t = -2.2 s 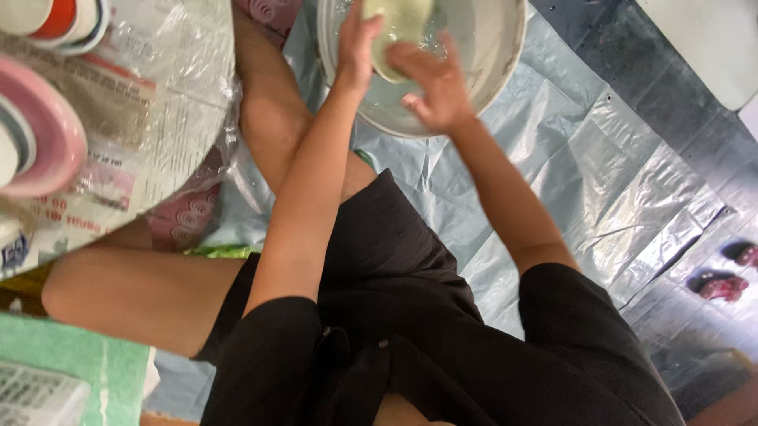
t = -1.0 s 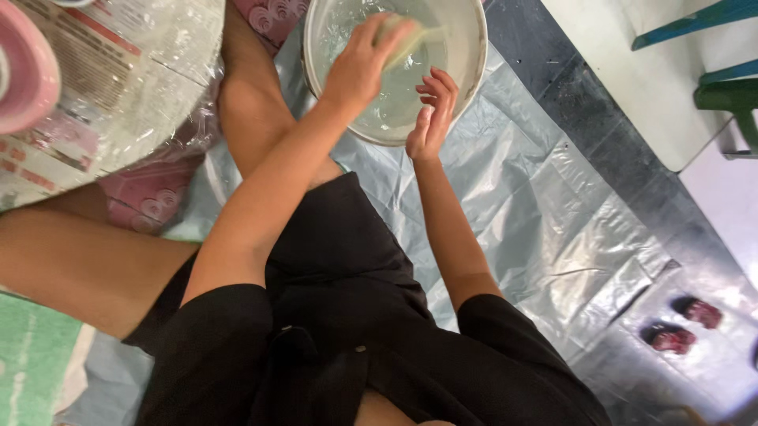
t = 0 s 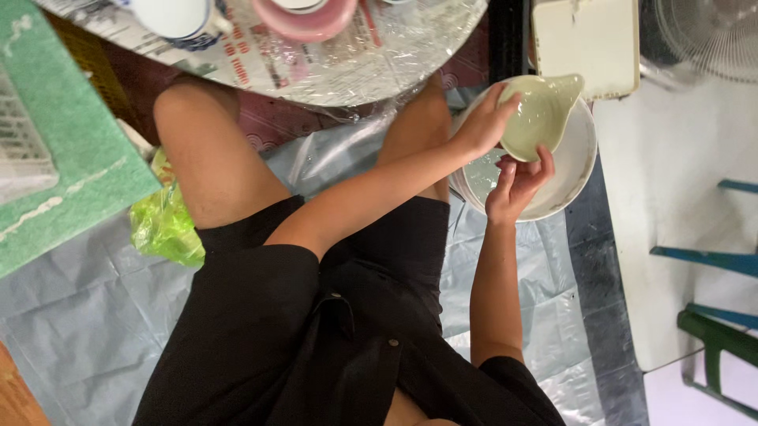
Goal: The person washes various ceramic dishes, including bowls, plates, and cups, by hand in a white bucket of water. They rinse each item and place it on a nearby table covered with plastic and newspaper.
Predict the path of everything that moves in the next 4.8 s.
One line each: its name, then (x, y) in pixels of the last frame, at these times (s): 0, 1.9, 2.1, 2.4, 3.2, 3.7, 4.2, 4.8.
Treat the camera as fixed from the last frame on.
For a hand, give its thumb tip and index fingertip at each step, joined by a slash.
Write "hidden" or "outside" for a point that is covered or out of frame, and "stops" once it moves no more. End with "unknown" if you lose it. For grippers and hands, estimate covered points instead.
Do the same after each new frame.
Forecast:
pale green spouted bowl: (538, 116) outside outside outside outside hidden hidden hidden
small white saucer with red and blue pattern: (298, 2) (298, 2) (298, 2) outside outside (573, 173) (513, 156) (523, 151)
left hand: (514, 96)/(515, 87) (268, 16)/outside (255, 8)/outside (257, 11)/outside (279, 26)/(263, 4) (420, 87)/(413, 63) (556, 145)/(548, 141) (524, 142)/(523, 119)
right hand: (510, 163)/(535, 149) outside outside (303, 42)/outside (403, 32)/outside (577, 176)/(578, 167) (523, 144)/(529, 137) (537, 147)/(533, 143)

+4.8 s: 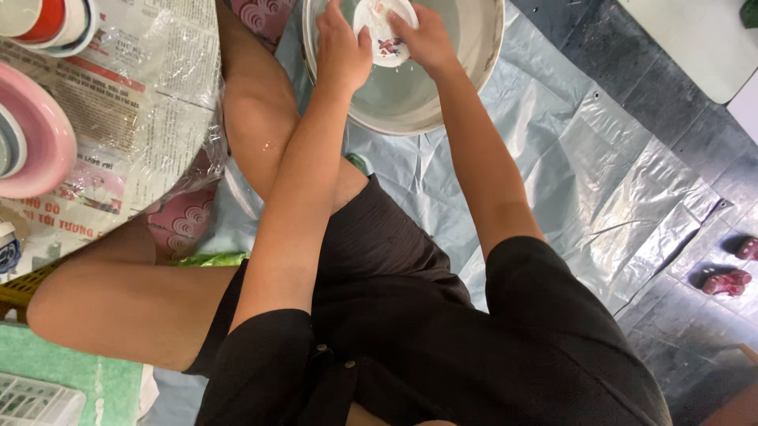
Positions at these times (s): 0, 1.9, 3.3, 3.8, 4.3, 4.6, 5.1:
small white saucer with red and blue pattern: (385, 30) (382, 5) (382, 28) (388, 25) (385, 24) (384, 24) (367, 28)
left hand: (366, 26)/outside (352, 35)/outside (375, 26)/outside (382, 25)/outside (365, 38)/outside (364, 42)/(367, 6) (375, 41)/(335, 5)
right hand: (392, 15)/(390, 12) outside (387, 6)/outside outside outside/(414, 1) (396, 5)/(398, 2) (381, 15)/(376, 3)

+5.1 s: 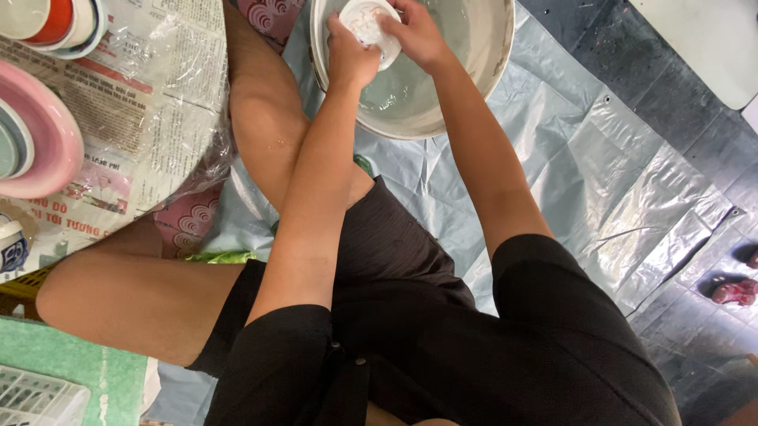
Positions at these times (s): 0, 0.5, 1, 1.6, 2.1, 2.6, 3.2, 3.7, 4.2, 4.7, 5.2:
small white saucer with red and blue pattern: (370, 32) (382, 29) (381, 32) (384, 31) (385, 64) (379, 45) (383, 42) (387, 43) (428, 10) (414, 39) (420, 71)
left hand: (377, 45)/(337, 10) (371, 21)/outside (376, 31)/(361, 0) (380, 44)/(348, 0) (370, 67)/(353, 26) (380, 64)/(361, 49) (375, 40)/(371, 34) (381, 45)/(375, 38) (374, 57)/(351, 1) (373, 47)/(365, 4) (384, 45)/(379, 16)
right hand: (383, 19)/(379, 7) (395, 17)/(386, 7) (390, 16)/outside (393, 19)/outside (390, 49)/(393, 48) (390, 24)/(384, 32) (397, 17)/(385, 22) (390, 17)/(386, 19) (448, 23)/outside (435, 47)/(432, 25) (441, 49)/(449, 32)

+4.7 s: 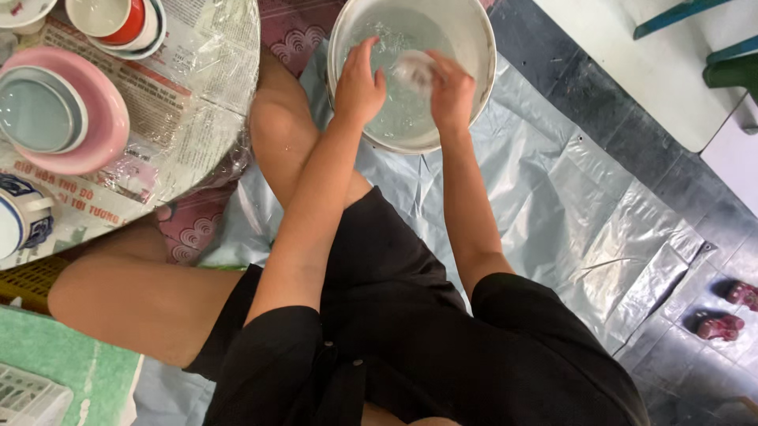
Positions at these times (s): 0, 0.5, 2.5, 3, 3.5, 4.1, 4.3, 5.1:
small white saucer with red and blue pattern: (415, 71) (420, 97) hidden outside outside outside outside hidden
small blue-grey dish: (34, 114) (34, 114) (34, 114) (34, 114) (34, 114) outside outside (356, 86)
left hand: (380, 77)/(376, 44) (390, 76)/(386, 53) (128, 184)/(116, 162) (157, 179)/(148, 164) (157, 173)/(141, 148) (187, 167)/(179, 162) (187, 164)/(178, 156) (196, 164)/(190, 140)
right hand: (432, 78)/(429, 61) (437, 79)/(443, 67) unknown

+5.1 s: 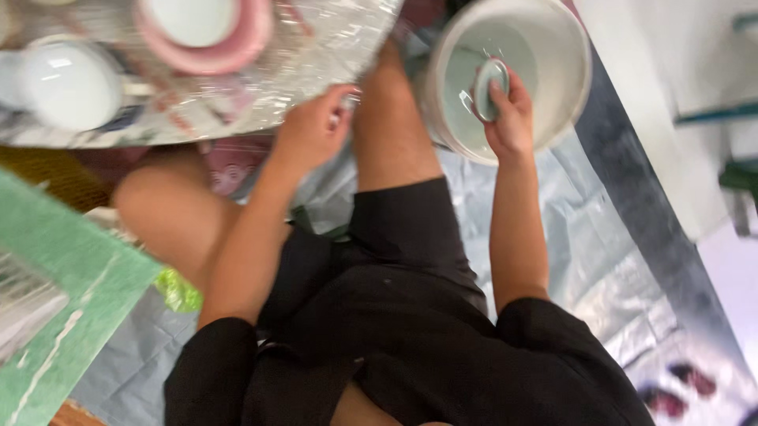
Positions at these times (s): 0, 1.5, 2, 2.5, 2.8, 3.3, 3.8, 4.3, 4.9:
small blue-grey dish: (490, 90) (457, 104) (461, 98) (469, 91) (469, 87) (459, 94) (459, 95) (456, 100) (461, 89)
left hand: (349, 114)/(354, 90) (487, 98)/(504, 76) (489, 93)/(505, 71) (486, 94)/(503, 73) (484, 93)/(501, 73) stops
right hand: (493, 85)/(494, 67) (457, 107)/(460, 99) (465, 91)/(462, 89) (474, 77)/(478, 82) (470, 87)/(471, 83) (469, 92)/(469, 86) (466, 85)/(474, 83) (464, 85)/(472, 85) (471, 76)/(475, 72)

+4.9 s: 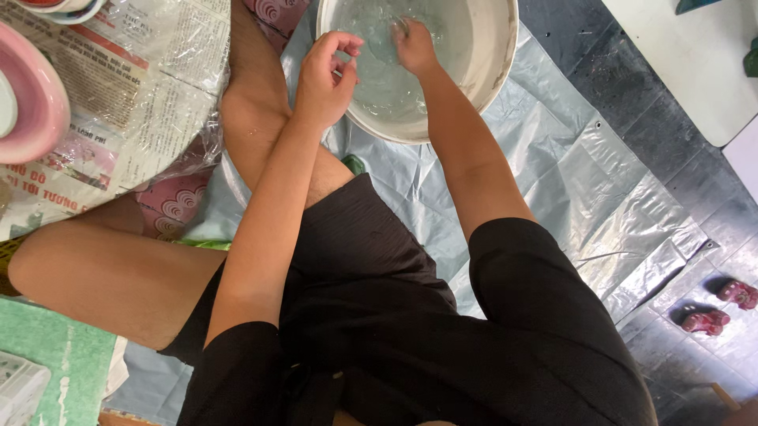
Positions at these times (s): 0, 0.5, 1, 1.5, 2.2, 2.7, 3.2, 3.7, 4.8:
small blue-grey dish: (384, 40) (385, 41) (384, 32) (402, 12) (384, 44) (406, 52) (421, 45) (431, 60) outside
left hand: (349, 64)/(357, 42) (350, 64)/(357, 47) (352, 62)/(358, 45) (353, 67)/(359, 48) (381, 55)/(357, 19) (400, 62)/(391, 27) (396, 80)/(397, 30) (393, 91)/(395, 52) (137, 137)/(124, 110)
right hand: (386, 23)/(392, 17) (390, 30)/(396, 19) (386, 27)/(387, 17) (394, 9)/outside (391, 32)/(383, 25) (416, 55)/(416, 41) (445, 50)/(439, 27) (453, 58)/(457, 37) outside

